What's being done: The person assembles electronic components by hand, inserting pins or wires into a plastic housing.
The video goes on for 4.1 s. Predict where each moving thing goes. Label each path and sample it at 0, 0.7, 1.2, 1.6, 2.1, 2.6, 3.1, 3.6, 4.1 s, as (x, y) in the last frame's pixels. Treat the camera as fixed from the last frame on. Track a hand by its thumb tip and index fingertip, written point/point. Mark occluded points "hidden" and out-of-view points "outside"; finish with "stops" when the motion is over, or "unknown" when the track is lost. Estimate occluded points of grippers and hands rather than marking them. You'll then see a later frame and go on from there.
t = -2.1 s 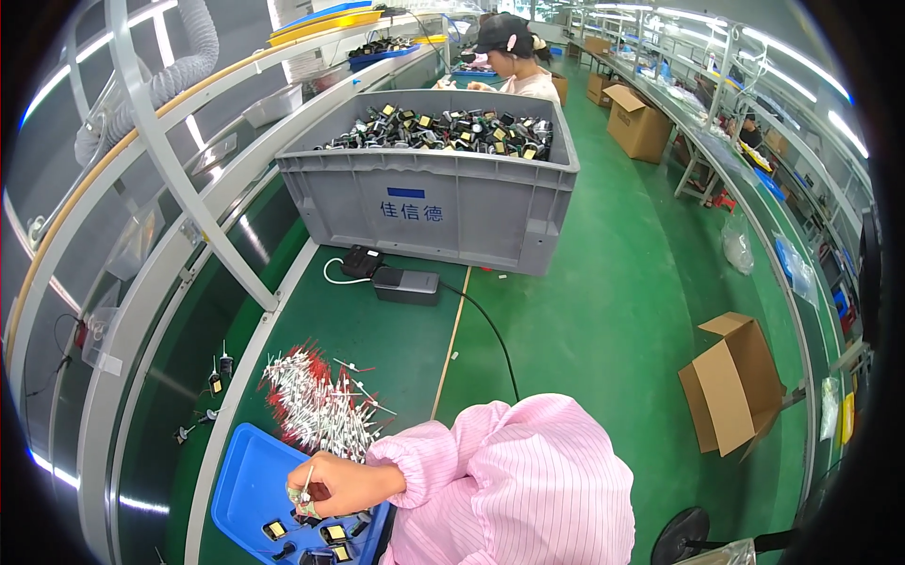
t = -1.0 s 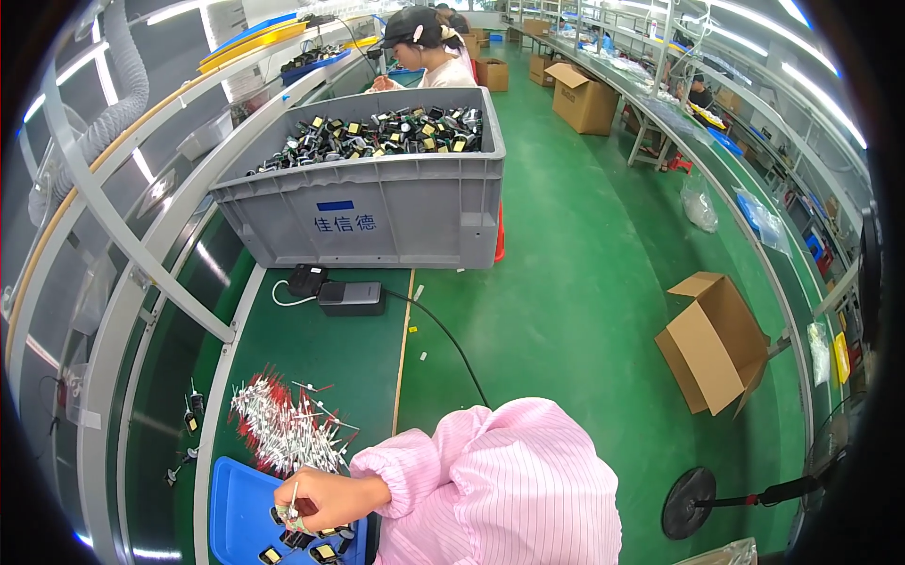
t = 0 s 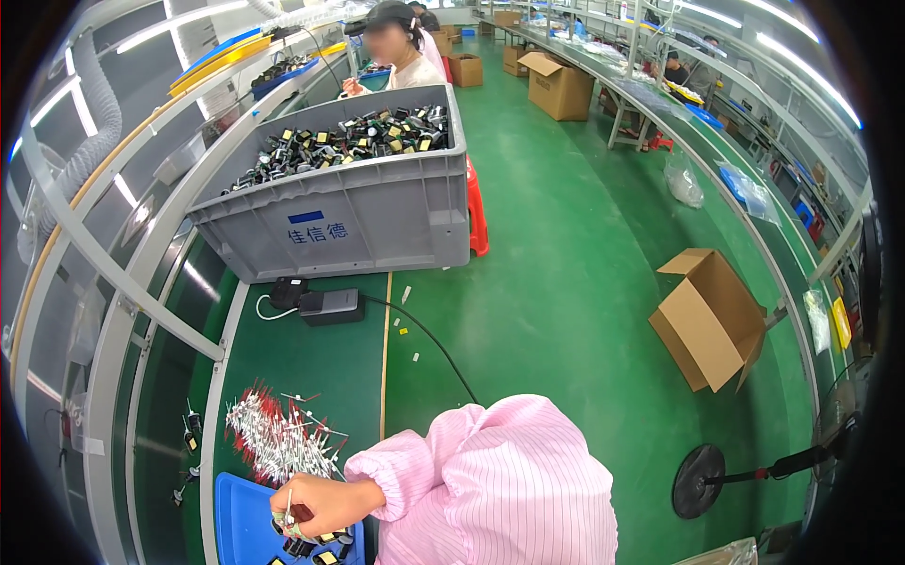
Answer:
white pin with red wires: (288, 514) (289, 509) (286, 520) (310, 518) (281, 483) (270, 507) (268, 543) (253, 535) (259, 531)
left hand: outside outside/(300, 562) outside outside outside outside outside/(272, 561) outside (292, 555)/outside
right hand: (293, 533)/(296, 527) (293, 529)/(297, 520) (291, 537)/(294, 529) (316, 533)/(307, 531) (295, 506)/(285, 494) (286, 529)/(283, 522) (279, 555)/(282, 553) (265, 550)/(264, 555) (270, 552)/(265, 551)

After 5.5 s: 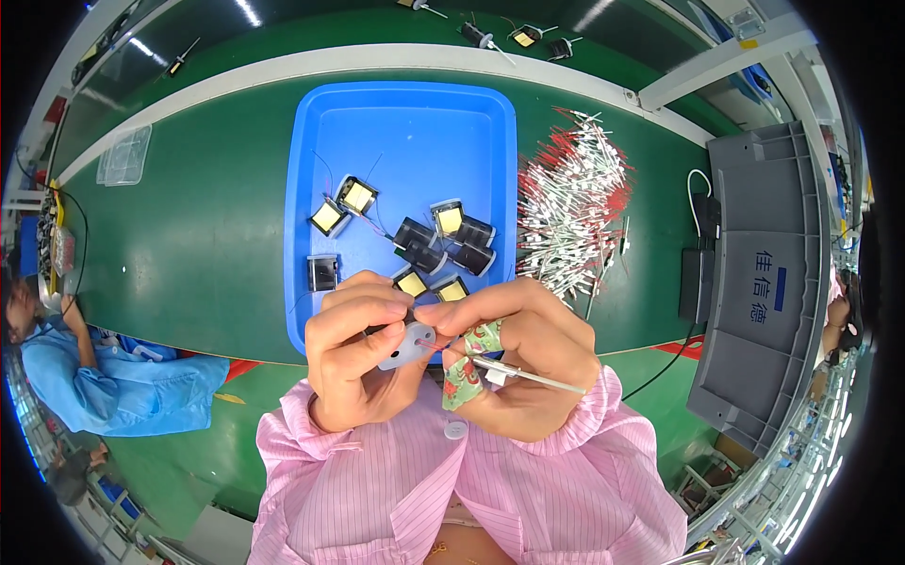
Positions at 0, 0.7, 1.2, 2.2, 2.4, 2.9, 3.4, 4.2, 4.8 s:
white pin with red wires: (498, 370) (496, 379) (495, 385) (499, 395) (495, 395) (464, 347) (456, 335) (456, 338) (450, 322)
black housing with gray cap and yellow pad: (407, 345) (414, 352) (422, 360) (432, 366) (435, 365) (409, 340) (422, 334) (424, 340) (412, 313)
left hand: (438, 332)/(405, 327) (428, 332)/(405, 333) (434, 353)/(406, 336) (435, 346)/(415, 347) (439, 350)/(416, 344) (427, 328)/(406, 287) (447, 341)/(431, 299) (439, 351)/(435, 311) (419, 331)/(425, 293)
right hand: (439, 359)/(465, 341) (439, 359)/(464, 353) (438, 363)/(471, 361) (440, 376)/(477, 369) (438, 374)/(472, 364) (467, 358)/(471, 330) (483, 337)/(481, 322) (467, 359)/(476, 354) (452, 375)/(469, 337)

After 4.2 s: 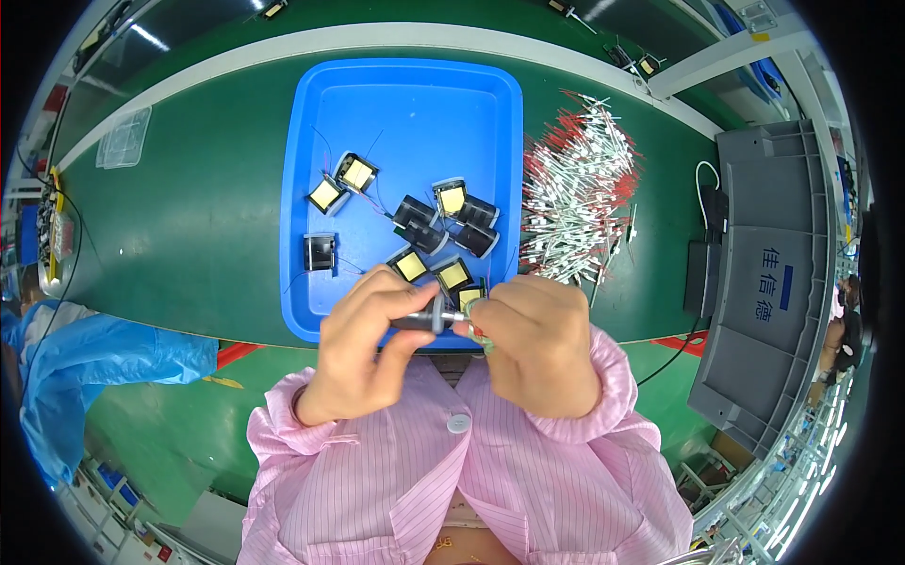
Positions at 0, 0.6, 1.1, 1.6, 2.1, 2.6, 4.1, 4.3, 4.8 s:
white pin with red wires: (457, 318) (451, 298) (325, 13) outside stops
black housing with gray cap and yellow pad: (423, 318) (410, 287) (308, 29) outside stops
white pin with red wires: hidden hidden hidden (621, 217) (486, 293) (499, 329) (509, 303) (508, 309) (509, 334)
black housing with gray cap and yellow pad: (320, 251) (320, 251) (320, 251) (320, 251) (320, 251) (320, 251) (421, 319) (429, 299) (434, 314)
left hand: (439, 334)/(435, 290) (418, 312)/(425, 271) (304, 32)/(293, 24) (283, 154)/(286, 120) (466, 299)/(460, 280) (442, 319)/(441, 315) (384, 331)/(432, 277) (424, 331)/(437, 271) (447, 370)/(450, 265)
right hand: (468, 343)/(478, 337) (451, 359)/(471, 319) (580, 227)/(580, 213) (627, 226)/(628, 207) (500, 298)/(497, 287) (470, 366)/(473, 306) (467, 316)/(461, 312) (469, 325)/(462, 317) (475, 361)/(468, 357)

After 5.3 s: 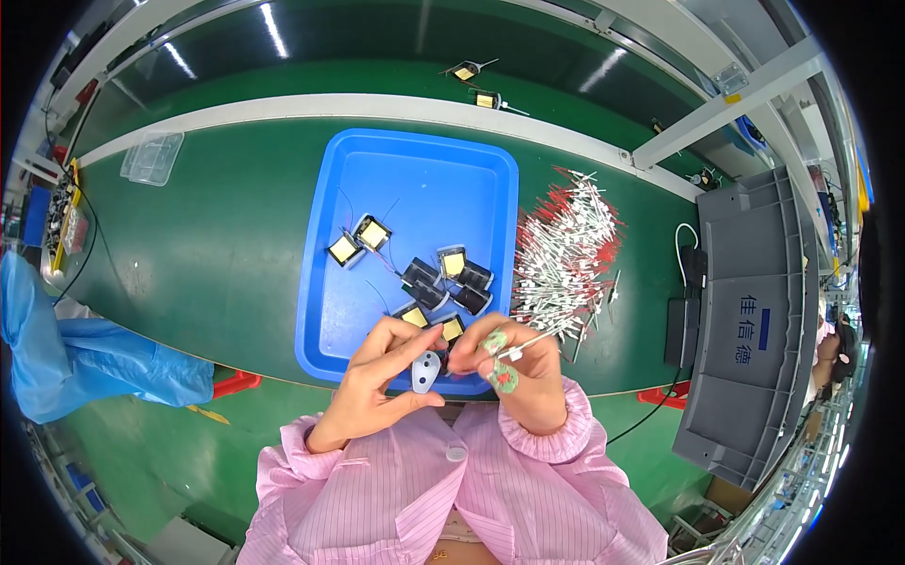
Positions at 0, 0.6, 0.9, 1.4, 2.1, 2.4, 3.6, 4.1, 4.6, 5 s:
white pin with red wires: (515, 353) (500, 384) (498, 388) (494, 396) (478, 397) (468, 399) (487, 393) (477, 396) (471, 397) (465, 399)
black housing with gray cap and yellow pad: (424, 371) (424, 375) (425, 378) (427, 380) (431, 378) (429, 375) (439, 383) (431, 380) stops
left hand: (444, 408)/(444, 329) (428, 385)/(428, 345) (424, 384)/(426, 348) (428, 387)/(427, 351) (421, 384)/(427, 349) (421, 382)/(429, 346) (421, 381)/(430, 349) (415, 386)/(423, 349) (407, 384)/(416, 349) (404, 383)/(415, 350)
right hand: (480, 366)/(473, 358) (451, 384)/(466, 386) (447, 385)/(463, 382) (444, 395)/(458, 384) (444, 394)/(456, 382) (444, 396)/(457, 385) (446, 392)/(460, 387) (444, 391)/(461, 385) (437, 392)/(461, 390) (437, 392)/(453, 387)

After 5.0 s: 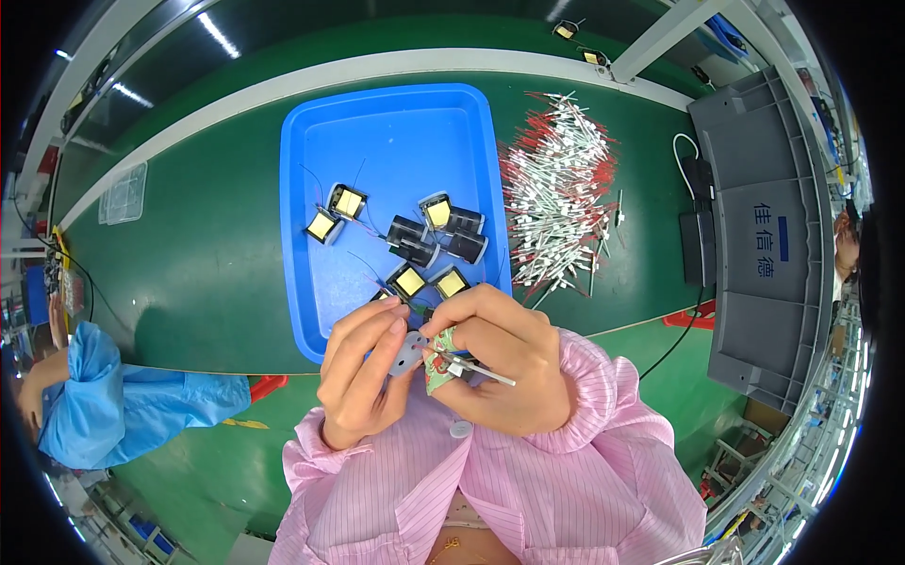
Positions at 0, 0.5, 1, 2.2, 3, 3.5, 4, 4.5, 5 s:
white pin with red wires: (457, 366) (422, 358) (413, 340) (430, 324) (331, 31) stops
black housing with gray cap and yellow pad: (406, 353) (390, 355) (391, 347) (402, 326) (361, 40) stops
white pin with red wires: hidden hidden hidden hidden (536, 244) (450, 330) (482, 350) (478, 335) (469, 337)
left hand: (404, 354)/(403, 317) (415, 349)/(394, 320) (424, 363)/(403, 321) (417, 345)/(410, 312) (286, 69)/(256, 57) (422, 333)/(414, 333) (413, 355)/(412, 348) (425, 352)/(424, 344) (421, 350)/(417, 343)
right hand: (437, 358)/(451, 350) (439, 369)/(429, 342) (461, 343)/(457, 338) (450, 344)/(447, 336) (533, 247)/(546, 248) (455, 334)/(463, 316) (455, 372)/(450, 326) (445, 352)/(440, 343) (436, 357)/(439, 345)

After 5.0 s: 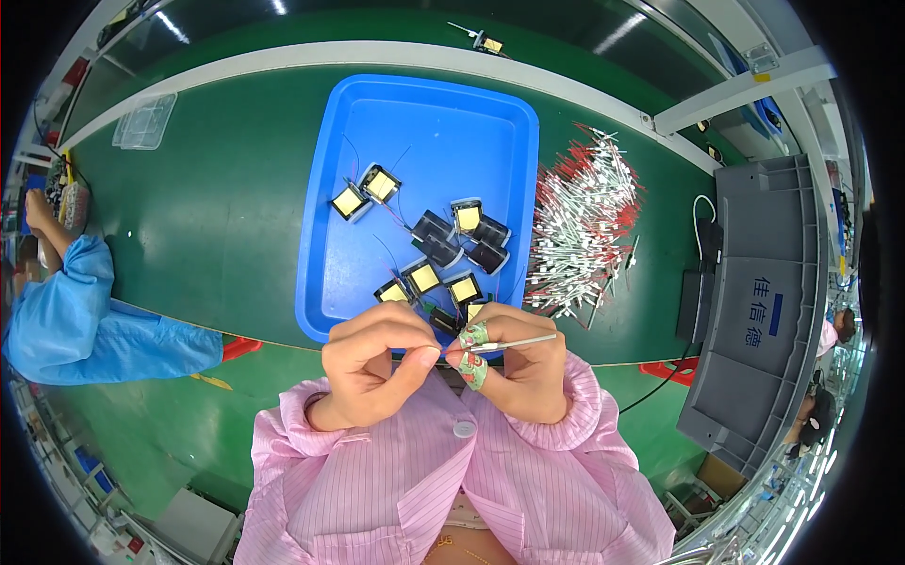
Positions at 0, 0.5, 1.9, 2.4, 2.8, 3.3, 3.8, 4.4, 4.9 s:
white pin with red wires: (486, 346) (511, 335) (533, 304) (536, 305) (527, 341) (528, 342) (517, 351) (507, 353) (500, 352)
black housing with gray cap and yellow pad: (348, 201) (348, 201) (433, 315) (442, 304) (439, 324) (439, 333) stops
left hand: (436, 349)/(435, 342) (436, 349)/(432, 348) (445, 324)/(431, 284) (447, 328)/(443, 279) (449, 338)/(436, 306) (449, 345)/(436, 313) (447, 345)/(437, 319) stops
right hand: (449, 358)/(456, 348) (469, 354)/(476, 336) (491, 320)/(485, 304) (489, 320)/(493, 298) (483, 336)/(492, 331) (480, 340)/(493, 335) (470, 345)/(486, 337) stops

